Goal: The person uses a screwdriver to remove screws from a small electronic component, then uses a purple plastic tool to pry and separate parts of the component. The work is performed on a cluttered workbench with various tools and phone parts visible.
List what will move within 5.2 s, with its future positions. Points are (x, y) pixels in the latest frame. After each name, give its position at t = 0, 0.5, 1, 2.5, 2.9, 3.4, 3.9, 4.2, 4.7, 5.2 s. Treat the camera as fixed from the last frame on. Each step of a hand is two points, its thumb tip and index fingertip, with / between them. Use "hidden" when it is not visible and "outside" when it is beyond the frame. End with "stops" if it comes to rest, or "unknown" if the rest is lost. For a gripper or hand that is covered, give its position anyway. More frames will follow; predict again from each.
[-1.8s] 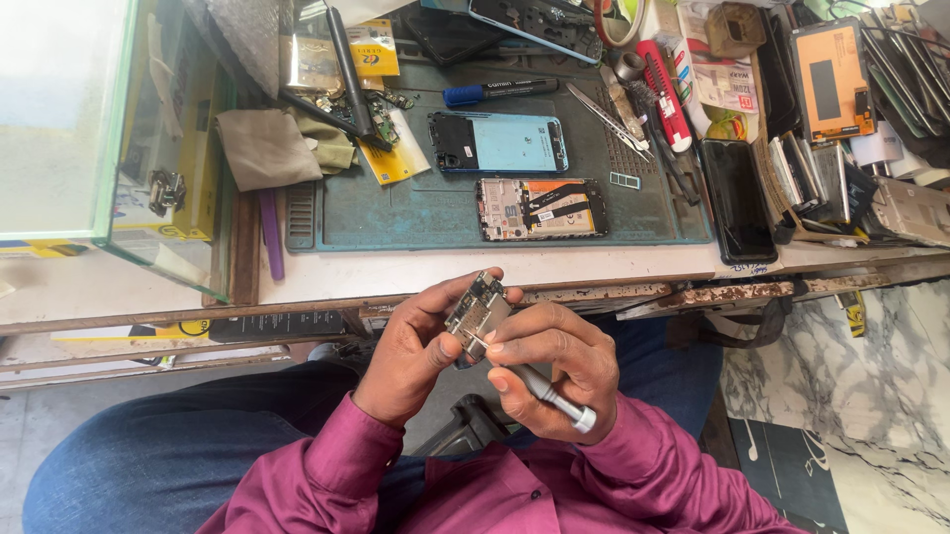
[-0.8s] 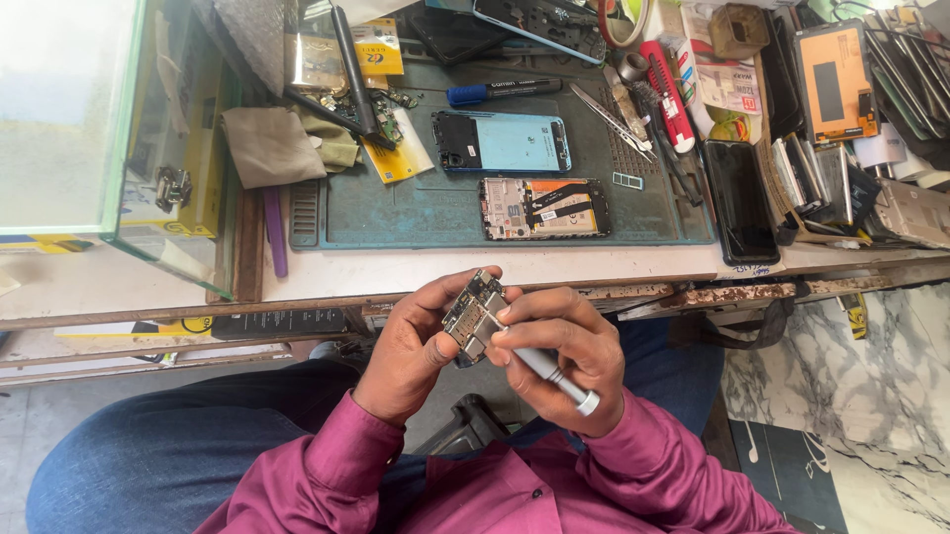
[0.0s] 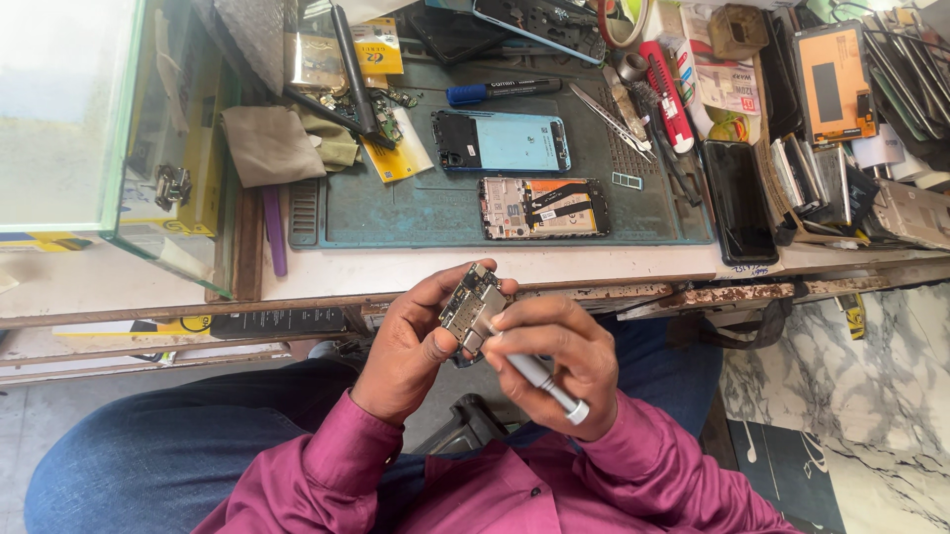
silver precision screwdriver: (534, 372) (527, 390) (535, 382) (530, 394) (534, 389) stops
right hand: (488, 360)/(496, 344) (489, 374)/(494, 352) (486, 376)/(492, 361) (482, 391)/(492, 373) (487, 387)/(497, 368) (491, 375)/(494, 362) (493, 376)/(501, 361) (490, 381)/(497, 365) (483, 395)/(492, 377) (487, 394)/(495, 376)

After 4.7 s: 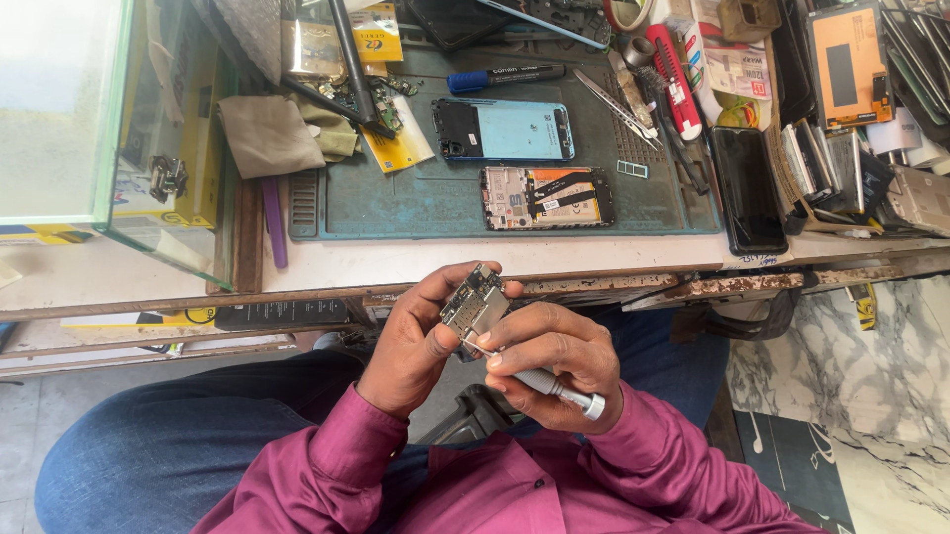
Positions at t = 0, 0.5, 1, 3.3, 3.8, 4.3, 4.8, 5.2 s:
small phone circuit board: (475, 304) (477, 301) (476, 298) (459, 321) (482, 310) (485, 305) (494, 292) (498, 285)
silver precision screwdriver: (537, 380) (544, 378) (546, 373) hidden hidden hidden (627, 295) (606, 303)
left hand: (447, 336)/(492, 266) (450, 332)/(492, 260) (452, 329)/(489, 256) (439, 339)/(472, 282) (463, 326)/(495, 275) (471, 327)/(487, 269) (484, 319)/(493, 250) (489, 314)/(494, 235)

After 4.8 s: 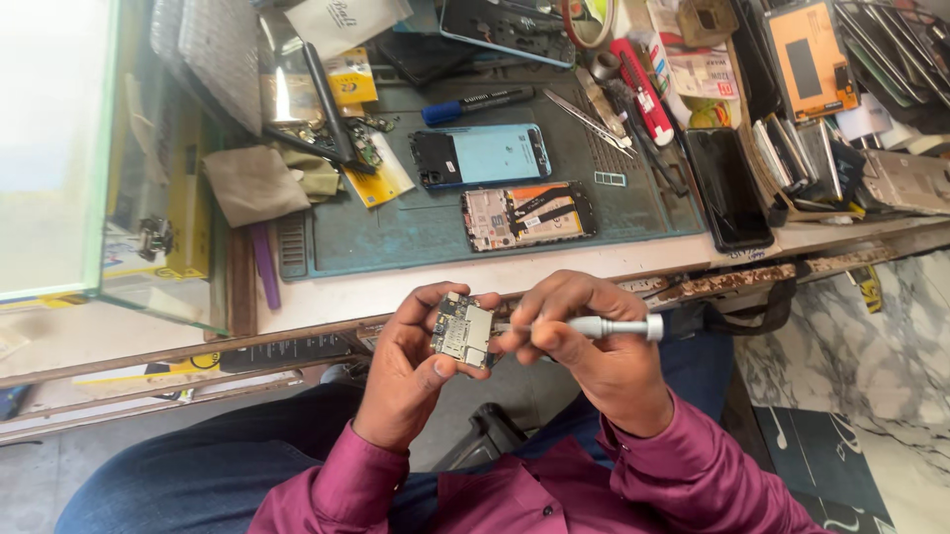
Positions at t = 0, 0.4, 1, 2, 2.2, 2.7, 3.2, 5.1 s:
small phone circuit board: (462, 329) (464, 322) (472, 326) (478, 330) (480, 332) (484, 336) (483, 333) (505, 330)
silver precision screwdriver: (583, 326) (569, 333) (562, 338) (570, 344) (570, 341) (570, 346) (572, 345) hidden
left hand: (448, 360)/(462, 286) (452, 355)/(462, 271) (468, 364)/(471, 278) (475, 369)/(478, 283) (480, 372)/(479, 283) (481, 379)/(482, 287) (484, 376)/(480, 283) (509, 362)/(490, 281)
right hand: (549, 336)/(540, 327) (524, 356)/(533, 332) (522, 356)/(534, 336) (533, 370)/(538, 345) (535, 362)/(538, 338) (535, 370)/(540, 349) (540, 373)/(544, 346) unknown

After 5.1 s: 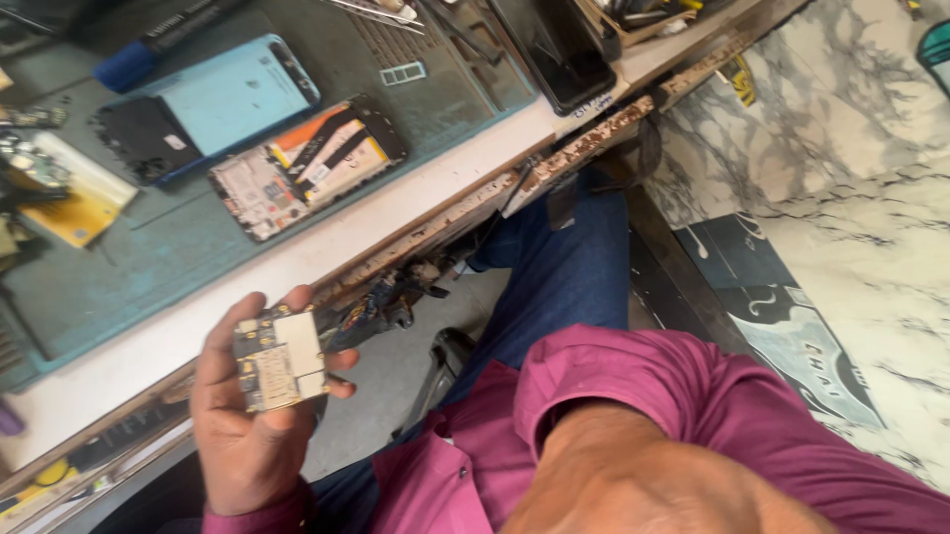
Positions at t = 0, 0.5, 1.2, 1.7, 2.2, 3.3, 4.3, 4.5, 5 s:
small phone circuit board: (281, 359) (284, 355) (304, 332) (325, 290) (343, 281) stops
silver precision screwdriver: hidden hidden (493, 259) (423, 220) (430, 240) (442, 255) (451, 275) (453, 266) (468, 265)
left hand: (280, 408)/(253, 299) (282, 397)/(272, 300) (302, 379)/(283, 267) (327, 344)/(304, 226) (353, 334)/(323, 223) (337, 342)/(329, 220) (350, 341)/(341, 224) (348, 341)/(341, 221) (343, 346)/(330, 221)

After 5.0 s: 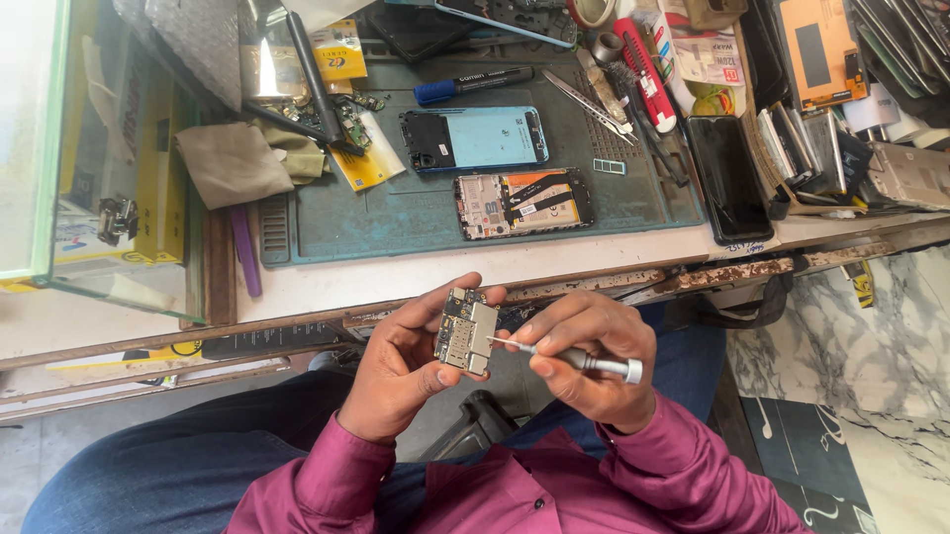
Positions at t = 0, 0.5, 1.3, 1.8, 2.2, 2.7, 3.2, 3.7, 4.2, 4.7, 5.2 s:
small phone circuit board: (466, 331) (471, 331) (465, 314) (490, 291) (492, 293) (491, 292) (490, 293) (487, 294) (480, 305) (485, 311) (485, 316)
silver precision screwdriver: (570, 356) (565, 352) (547, 364) (576, 310) (575, 311) (571, 312) (570, 312) (567, 311) (597, 279) (652, 205) hidden
left hand: (456, 376)/(470, 275) (458, 375)/(477, 275) (465, 339)/(461, 279) (456, 319)/(470, 311) (458, 314)/(480, 322) (461, 314)/(477, 325) (465, 315)/(481, 322) (464, 314)/(480, 324) (460, 318)/(476, 331) (463, 323)/(479, 335) (462, 329)/(477, 342)
right hand: (535, 356)/(544, 342) (527, 349)/(539, 333) (493, 345)/(501, 319) (535, 286)/(523, 293) (540, 287)/(527, 296) (543, 290)/(528, 292) (542, 291)/(526, 292) (537, 291)/(521, 291) (563, 284)/(564, 261) (636, 216)/(651, 191) (582, 167)/(587, 130)

